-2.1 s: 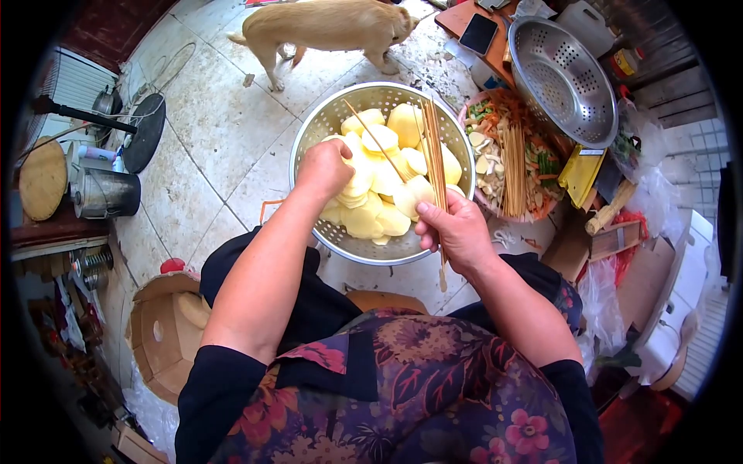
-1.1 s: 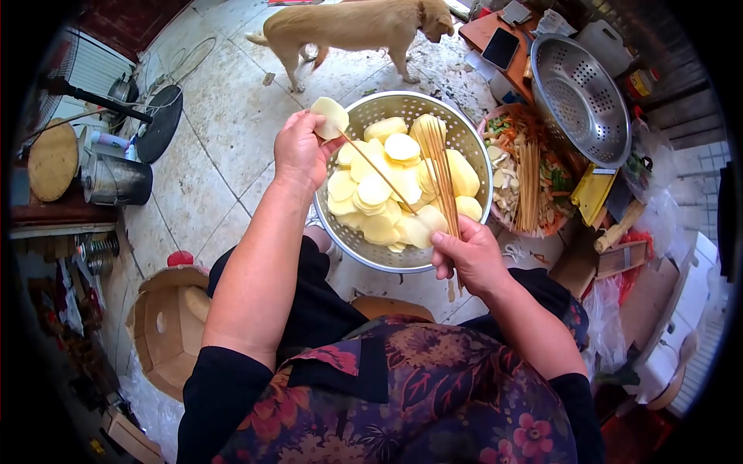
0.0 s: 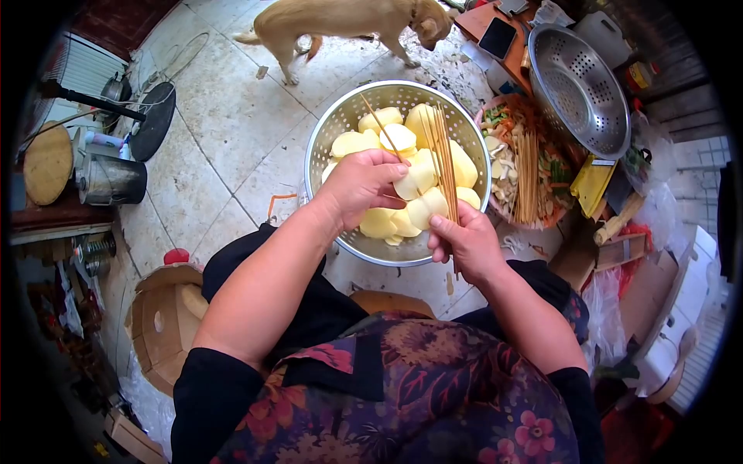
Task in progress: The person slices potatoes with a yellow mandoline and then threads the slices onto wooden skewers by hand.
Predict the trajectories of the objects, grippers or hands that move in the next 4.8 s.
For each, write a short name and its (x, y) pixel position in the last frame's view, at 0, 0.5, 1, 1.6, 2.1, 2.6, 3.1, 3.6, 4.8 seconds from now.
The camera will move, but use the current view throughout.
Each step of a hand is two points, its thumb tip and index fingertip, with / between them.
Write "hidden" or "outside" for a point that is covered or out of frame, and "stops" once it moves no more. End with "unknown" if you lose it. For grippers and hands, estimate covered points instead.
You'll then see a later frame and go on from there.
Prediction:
wooden skewer with potato slices: (410, 177) (417, 177) (409, 180) (398, 192) (401, 191) (398, 190) (406, 182) (415, 176) (398, 191)
potato slice: (414, 179) (416, 177) (411, 183) (401, 194) (403, 193) (401, 194) (411, 187) (419, 180) (402, 196)
potato slice: hidden hidden (365, 143) (329, 109) (338, 113) (345, 121) (394, 162) (402, 154) (384, 171)
left hand: (406, 165)/(407, 168) (368, 183)/(359, 166) (362, 151)/(357, 148) (319, 110)/(318, 102) (324, 109)/(326, 105) (335, 113)/(335, 112) (389, 149)/(392, 150) (368, 184)/(357, 166) (330, 117)/(325, 106)

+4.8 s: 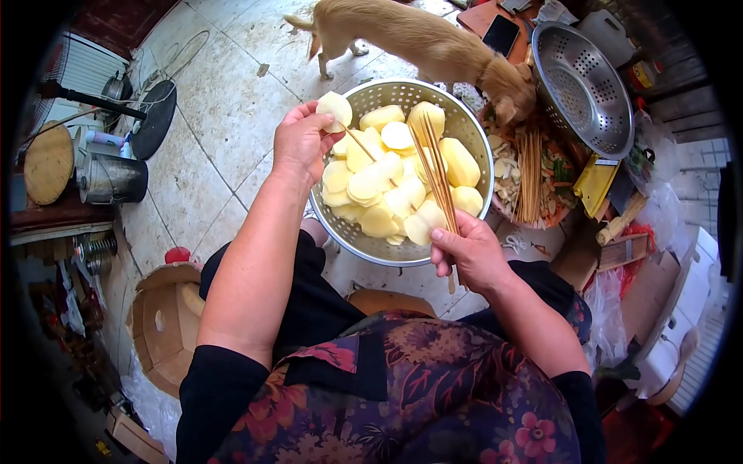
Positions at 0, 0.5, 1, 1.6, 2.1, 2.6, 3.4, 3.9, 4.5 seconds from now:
bunch of wooden skewers: (439, 183) (438, 183) (433, 186) (446, 179) (458, 174) (452, 176) (442, 179) stops
wooden skewer with potato slices: (399, 190) (401, 191) (397, 192) (406, 184) (416, 176) (409, 182) (399, 188) stops
potato slice: (404, 196) (406, 196) (404, 202) (411, 190) (420, 182) (415, 188) (406, 196) stops
potato slice: (385, 171) (386, 171) (387, 177) (394, 166) (405, 157) (397, 166) (387, 173) stops
potato slice: (333, 111) (345, 122) (355, 130) (377, 145) (390, 137) (381, 148) (367, 155) stops
potato slice: hidden hidden hidden hidden hidden (357, 141) (334, 113) (335, 117) (344, 126)
left hand: (331, 115)/(326, 104) (336, 112)/(337, 109) (348, 119)/(346, 117) (372, 131)/(370, 133) (364, 190)/(352, 173) (356, 150)/(354, 145) (332, 118)/(324, 108) (328, 120)/(329, 108) (333, 114)/(333, 111)
right hand: (433, 229)/(426, 228) (431, 230)/(424, 224) (429, 236)/(422, 231) (436, 224)/(430, 220) (446, 216)/(440, 210) (442, 222)/(437, 220) (435, 229)/(430, 227) (434, 231)/(430, 230) (430, 235)/(423, 226)

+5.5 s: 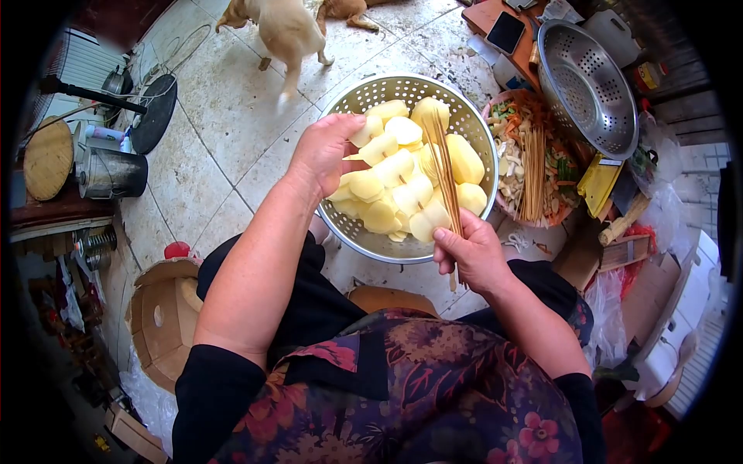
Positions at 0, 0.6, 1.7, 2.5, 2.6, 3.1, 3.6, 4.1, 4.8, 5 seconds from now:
bunch of wooden skewers: (445, 177) (455, 172) (511, 177) (521, 175) (526, 176) (456, 171) (442, 181) (436, 193) (439, 189) (443, 190)
wooden skewer with potato slices: (403, 183) (415, 176) (482, 160) stops
potato slice: (411, 194) (421, 184) (486, 175) (495, 172) stops
potato slice: (395, 169) (404, 159) (480, 156) stops
potato slice: (378, 148) (394, 138) (474, 138) stops
potato slice: (367, 129) (375, 123) (466, 123) stops
potato slice: hidden hidden hidden hidden hidden hidden hidden (390, 170) (374, 133) (379, 133)
left hand: (364, 119)/(368, 121) (385, 132)/(374, 121) (393, 125)/(388, 128) (373, 163)/(370, 151) (374, 170)/(369, 156) (361, 189)/(363, 169) (383, 209)/(386, 199) (380, 167)/(381, 164) (365, 120)/(370, 113) (369, 122)/(372, 113)
right hand: (437, 230)/(431, 225) (443, 223)/(436, 213) (493, 204)/(489, 199) (508, 201)/(504, 200) (514, 203)/(510, 199) (463, 218)/(459, 214) (447, 223)/(439, 222) (440, 235)/(429, 231) stops

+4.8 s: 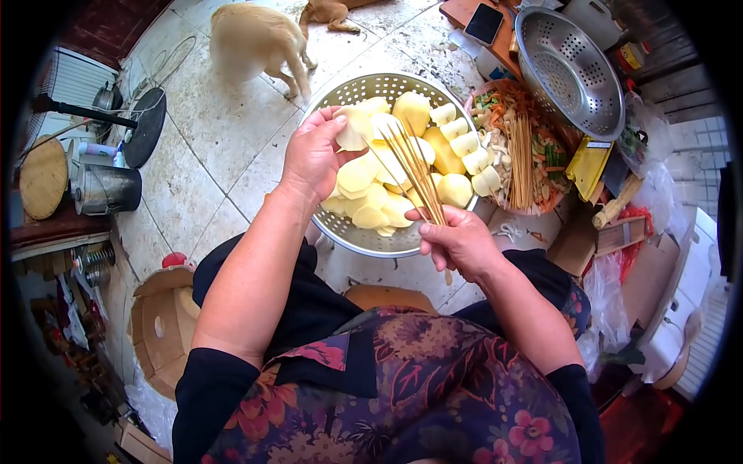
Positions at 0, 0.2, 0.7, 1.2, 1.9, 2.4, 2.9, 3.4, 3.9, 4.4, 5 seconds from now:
bunch of wooden skewers: (420, 180) (424, 180) (426, 178) (429, 177) (450, 181) (452, 178) (451, 176) (443, 185) (440, 181) (444, 174) (444, 173)
wooden skewer with potato slices: (398, 186) (402, 188) (404, 189) (409, 186) (404, 174) (412, 176) (409, 179) (397, 188) (393, 189) (397, 185) (405, 180)
potato slice: (353, 130) (357, 129) (367, 139) (393, 166) (424, 201) (427, 197) (425, 198) (419, 212) (417, 216) (422, 213) (423, 205)
potato slice: hidden hidden hidden hidden hidden hidden (354, 155) (333, 124) (309, 108) (333, 118) (401, 176)
left hand: (343, 118)/(347, 111) (346, 119)/(350, 111) (359, 128)/(360, 123) (388, 153)/(387, 145) (418, 194)/(417, 185) (370, 213)/(370, 209) (348, 162)/(345, 150) (323, 117)/(326, 108) (297, 101)/(299, 92) (318, 104)/(325, 98) (394, 155)/(396, 161)
right hand: (423, 227)/(411, 218) (424, 226)/(414, 220) (422, 225)/(414, 219) (422, 221)/(413, 215) (427, 210)/(423, 201) (433, 206)/(433, 207) (432, 209)/(431, 209) (426, 220)/(425, 220) (425, 223)/(425, 224) (428, 219)/(427, 218) (429, 212)/(428, 213)

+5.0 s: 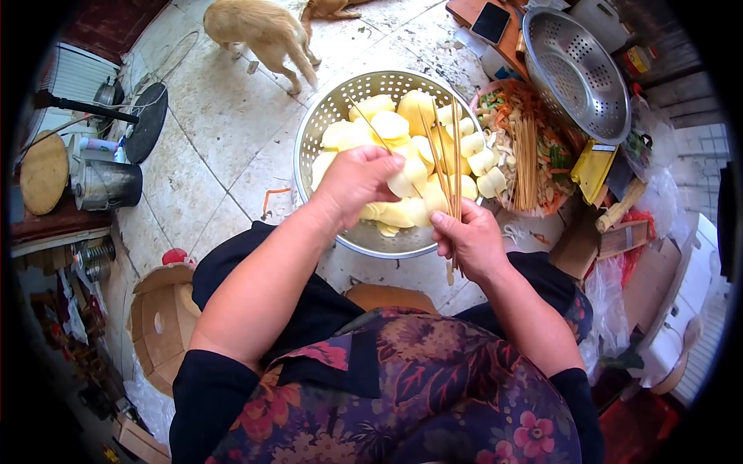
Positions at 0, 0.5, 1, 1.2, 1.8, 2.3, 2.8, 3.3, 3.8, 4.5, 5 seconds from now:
bunch of wooden skewers: (450, 174) (459, 173) (458, 171) (456, 170) (449, 179) (453, 176) (453, 178) (450, 178) (450, 179) (455, 177) (465, 168)
wooden skewer with potato slices: (410, 181) (418, 174) (416, 175) (414, 174) (403, 184) (406, 180) (405, 183) (403, 183) (403, 184) (411, 177) (421, 165)
potato slice: (406, 176) (416, 173) (415, 174) (413, 174) (404, 185) (407, 181) (407, 184) (406, 186) (405, 186) (413, 177) (423, 168)
potato slice: hidden hidden hidden (361, 136) (327, 105) (332, 102) (332, 105) (336, 102) (344, 113) (397, 154) (406, 145)
left hand: (399, 154)/(401, 161) (366, 156)/(355, 143) (366, 167)/(360, 149) (360, 158)/(356, 151) (316, 95)/(315, 90) (323, 95)/(322, 93) (319, 91)/(322, 92) (328, 89)/(331, 89) (332, 98)/(331, 97) (392, 138)/(392, 142) (358, 152)/(348, 130)
right hand: (434, 214)/(433, 215) (442, 207)/(440, 208) (441, 207)/(438, 205) (440, 207)/(437, 207) (435, 219)/(433, 221) (438, 217)/(435, 218) (438, 219)/(436, 220) (437, 220)/(436, 222) (435, 220)/(434, 220) (437, 212)/(435, 213) (447, 203)/(444, 202)

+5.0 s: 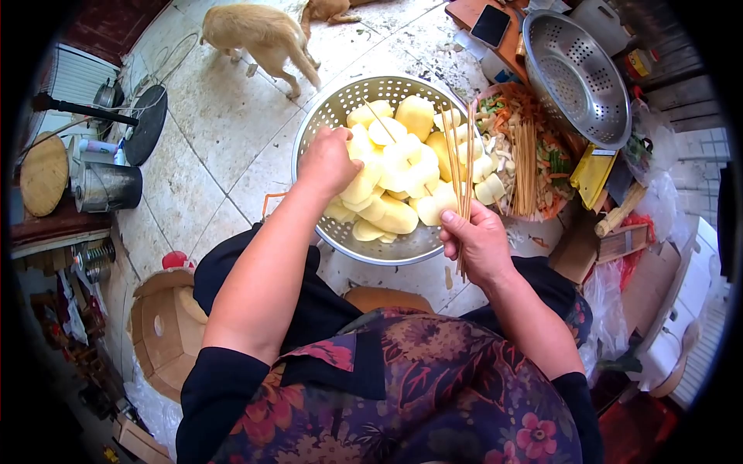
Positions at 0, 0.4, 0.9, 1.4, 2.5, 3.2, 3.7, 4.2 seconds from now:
bunch of wooden skewers: (462, 176) (464, 178) (455, 184) (445, 184) (443, 186) (451, 183) stops
wooden skewer with potato slices: (418, 174) (418, 178) (409, 185) (400, 190) (398, 195) (406, 183) (413, 180) (413, 182)
potato slice: (435, 204) (437, 207) (431, 213) (423, 220) (423, 223) (428, 212) stops
potato slice: (420, 176) (421, 179) (411, 186) (403, 193) (401, 199) (410, 186) (417, 183) (415, 184)
potato slice: (403, 153) (404, 155) (396, 163) (386, 171) (385, 177) (395, 165) stops
potato slice: hidden hidden (352, 144) (331, 118) (337, 125) (377, 143) (384, 140) (384, 143)
left hand: (356, 159)/(346, 137) (352, 153)/(347, 151) (341, 148)/(346, 141) (322, 109)/(324, 105) (329, 113)/(330, 108) (367, 132)/(366, 130) (351, 165)/(345, 144) (345, 158)/(358, 150)
right hand: (444, 212)/(442, 211) (445, 215)/(442, 214) (438, 221)/(435, 221) (432, 226)/(430, 226) (430, 231)/(428, 230) (436, 220)/(433, 219) stops

